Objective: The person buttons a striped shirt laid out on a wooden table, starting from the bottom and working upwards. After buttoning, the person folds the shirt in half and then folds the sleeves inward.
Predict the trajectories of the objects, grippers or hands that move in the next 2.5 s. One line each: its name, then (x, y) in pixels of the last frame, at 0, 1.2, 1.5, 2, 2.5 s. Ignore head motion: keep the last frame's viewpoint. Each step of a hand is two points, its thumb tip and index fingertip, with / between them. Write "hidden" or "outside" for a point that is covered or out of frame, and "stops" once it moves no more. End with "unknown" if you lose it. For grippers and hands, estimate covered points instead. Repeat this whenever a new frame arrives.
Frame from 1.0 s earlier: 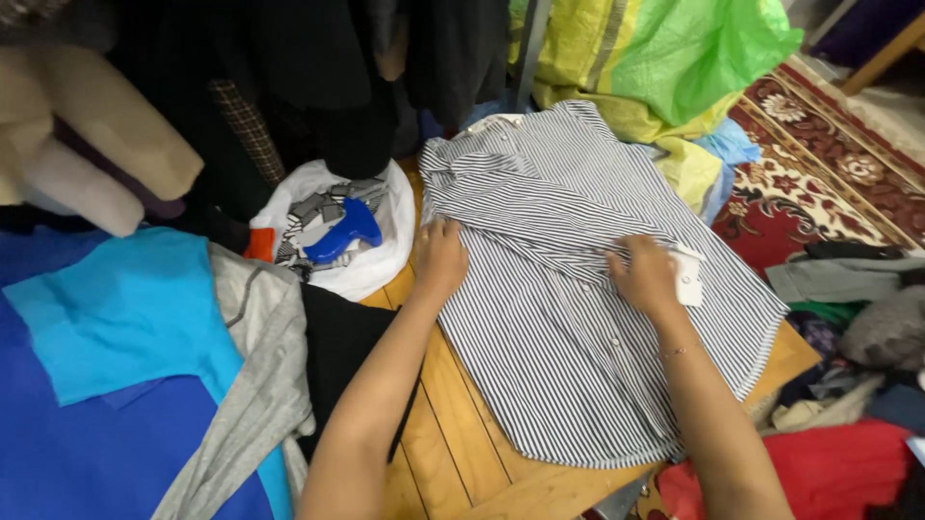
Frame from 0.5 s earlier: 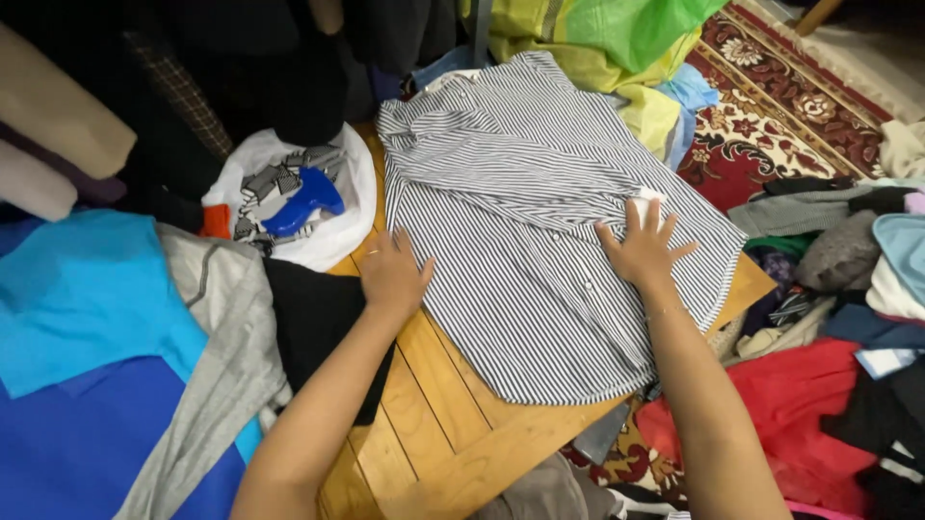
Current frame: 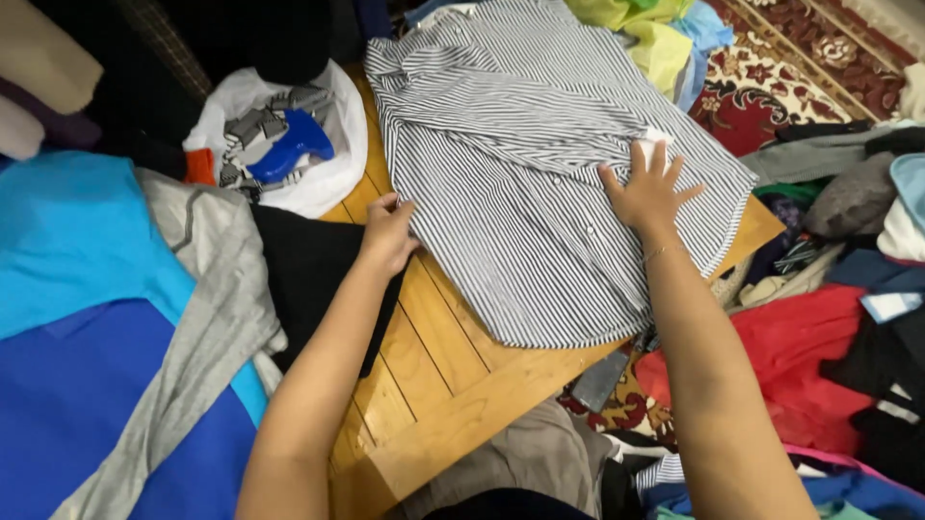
left hand: (415, 198)/(396, 193) (508, 316)/(511, 274) (513, 333)/(517, 285) (503, 307)/(513, 271) (449, 101)/(423, 61)
right hand: (604, 167)/(636, 147) (603, 167)/(636, 148) (633, 156)/(679, 154) (633, 128)/(685, 102) (524, 70)/(539, 45)

